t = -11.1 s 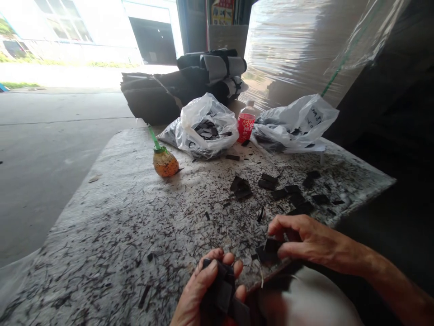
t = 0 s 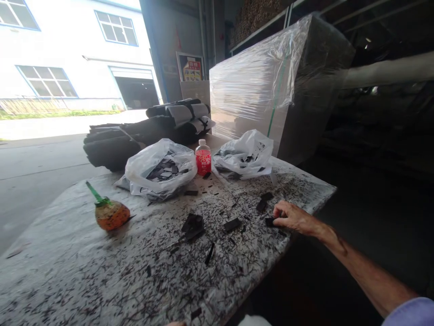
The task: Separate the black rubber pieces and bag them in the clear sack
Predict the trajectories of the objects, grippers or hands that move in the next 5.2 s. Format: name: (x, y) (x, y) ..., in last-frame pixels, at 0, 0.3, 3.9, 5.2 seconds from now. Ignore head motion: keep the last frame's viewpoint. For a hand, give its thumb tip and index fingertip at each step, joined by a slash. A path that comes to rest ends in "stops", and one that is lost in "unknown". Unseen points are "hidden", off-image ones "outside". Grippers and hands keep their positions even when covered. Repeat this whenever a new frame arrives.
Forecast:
black rubber piece: (271, 222) (266, 269) hidden hidden
black rubber piece: (264, 201) (264, 201) (221, 277) hidden
right hand: (276, 222)/(277, 221) (273, 267)/(274, 263) (220, 273)/(228, 272) unknown

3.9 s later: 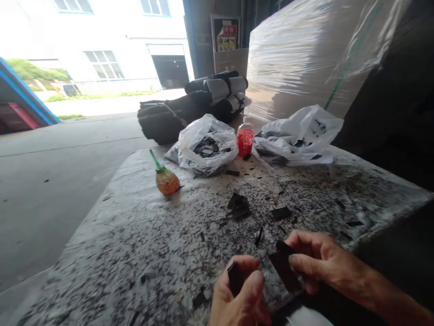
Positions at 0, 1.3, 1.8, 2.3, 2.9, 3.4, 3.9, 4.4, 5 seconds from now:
black rubber piece: (285, 261) outside outside outside outside outside outside outside outside
right hand: (285, 258)/(289, 258) outside outside outside outside outside outside outside outside

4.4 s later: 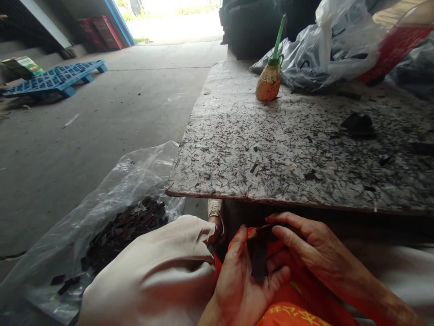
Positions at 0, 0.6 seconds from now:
bunch of black rubber pieces: (258, 261) (251, 272)
black rubber piece: (266, 233) (272, 246)
left hand: (249, 228)/(274, 229) (262, 282)/(276, 244)
right hand: (271, 229)/(262, 226) (275, 228)/(267, 234)

